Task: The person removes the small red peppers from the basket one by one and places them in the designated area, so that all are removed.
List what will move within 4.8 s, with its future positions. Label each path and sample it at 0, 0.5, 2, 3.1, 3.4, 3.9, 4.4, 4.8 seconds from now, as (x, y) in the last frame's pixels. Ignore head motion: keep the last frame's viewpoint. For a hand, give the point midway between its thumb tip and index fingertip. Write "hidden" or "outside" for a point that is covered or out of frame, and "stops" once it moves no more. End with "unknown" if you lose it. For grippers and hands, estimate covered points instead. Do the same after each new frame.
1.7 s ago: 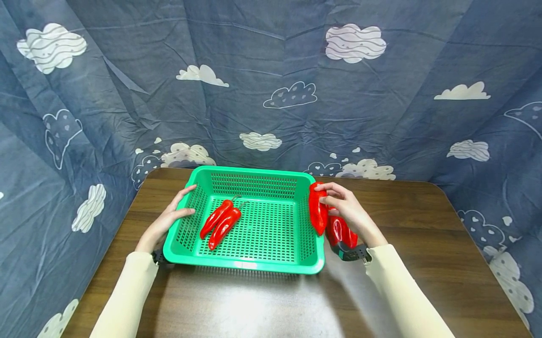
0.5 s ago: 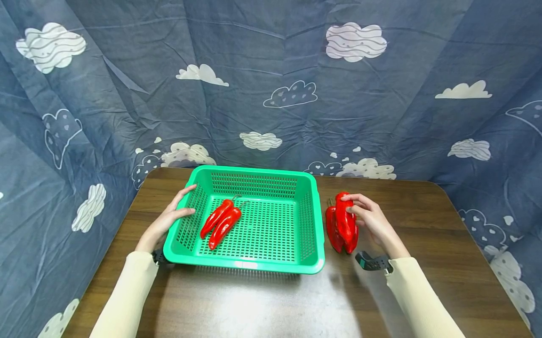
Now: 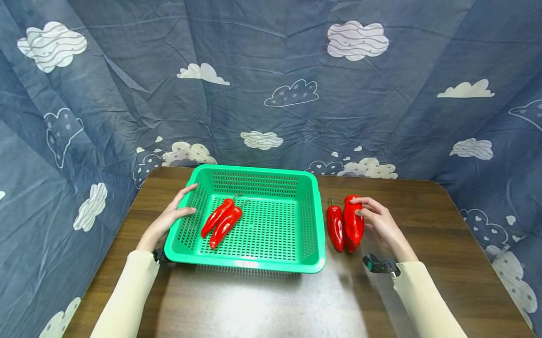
small red pepper: (354, 221) (366, 222) (366, 232) stops
right hand: (359, 205) (371, 206) (372, 216) (377, 200) (366, 196) (341, 192) (314, 191) (297, 194)

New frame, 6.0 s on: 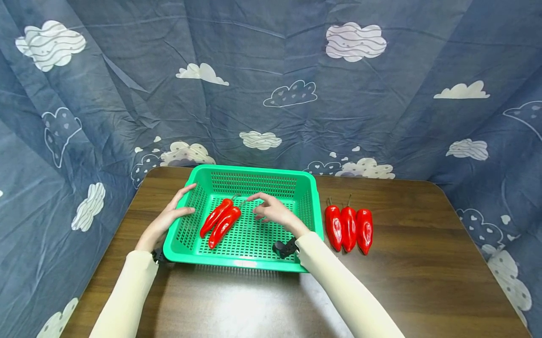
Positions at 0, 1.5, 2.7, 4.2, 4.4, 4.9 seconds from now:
small red pepper: (224, 226) (223, 227) (244, 221) (264, 213) (267, 212) (277, 209)
right hand: (258, 205) (238, 218) (250, 208) (267, 198) (270, 197) (281, 194)

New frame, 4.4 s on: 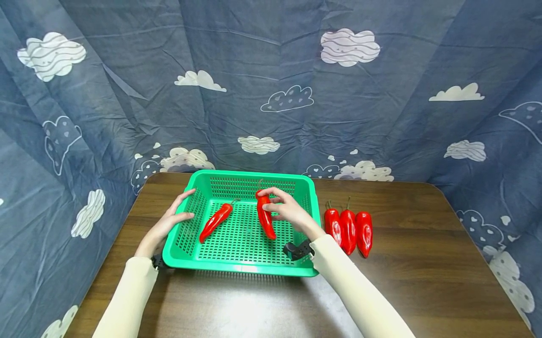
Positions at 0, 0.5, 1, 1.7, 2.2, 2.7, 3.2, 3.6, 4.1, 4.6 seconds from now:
small red pepper: (265, 216) (275, 213) (286, 212) (302, 211) (316, 210) (329, 212) (339, 216) (348, 220) (360, 225) (372, 227)
right hand: (269, 200) (279, 197) (291, 194) (309, 192) (322, 192) (335, 194) (346, 197) (354, 200) (365, 205) (379, 208)

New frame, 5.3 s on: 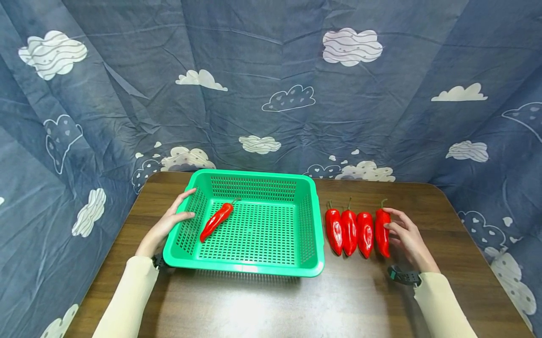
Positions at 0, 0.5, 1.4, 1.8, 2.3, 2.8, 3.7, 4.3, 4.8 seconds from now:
right hand: (390, 214) (387, 217) (390, 218) (387, 217) (388, 219) (391, 215) (360, 201) (335, 195) (309, 195)

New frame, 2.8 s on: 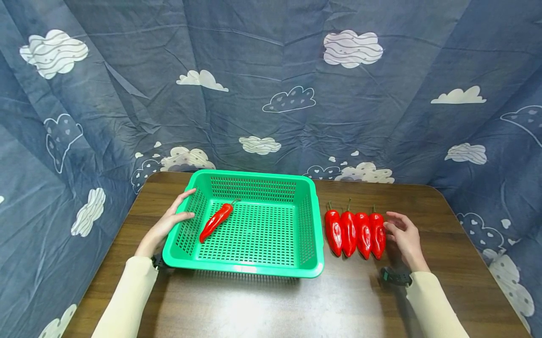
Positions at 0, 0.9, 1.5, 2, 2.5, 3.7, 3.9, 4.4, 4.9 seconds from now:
right hand: (391, 216) (360, 202) (334, 196) (309, 196) (286, 200) (258, 206) (256, 207) (250, 211) (244, 212)

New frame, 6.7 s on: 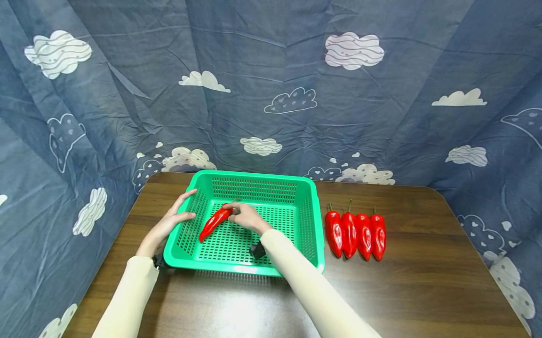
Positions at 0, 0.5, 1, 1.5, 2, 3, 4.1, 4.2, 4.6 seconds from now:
small red pepper: (215, 222) (214, 223) (217, 225) (224, 221) (237, 218) (257, 215) (285, 209) (287, 208) (299, 208)
right hand: (234, 213) (229, 215) (231, 212) (236, 208) (244, 204) (263, 202) (291, 195) (293, 195) (304, 195)

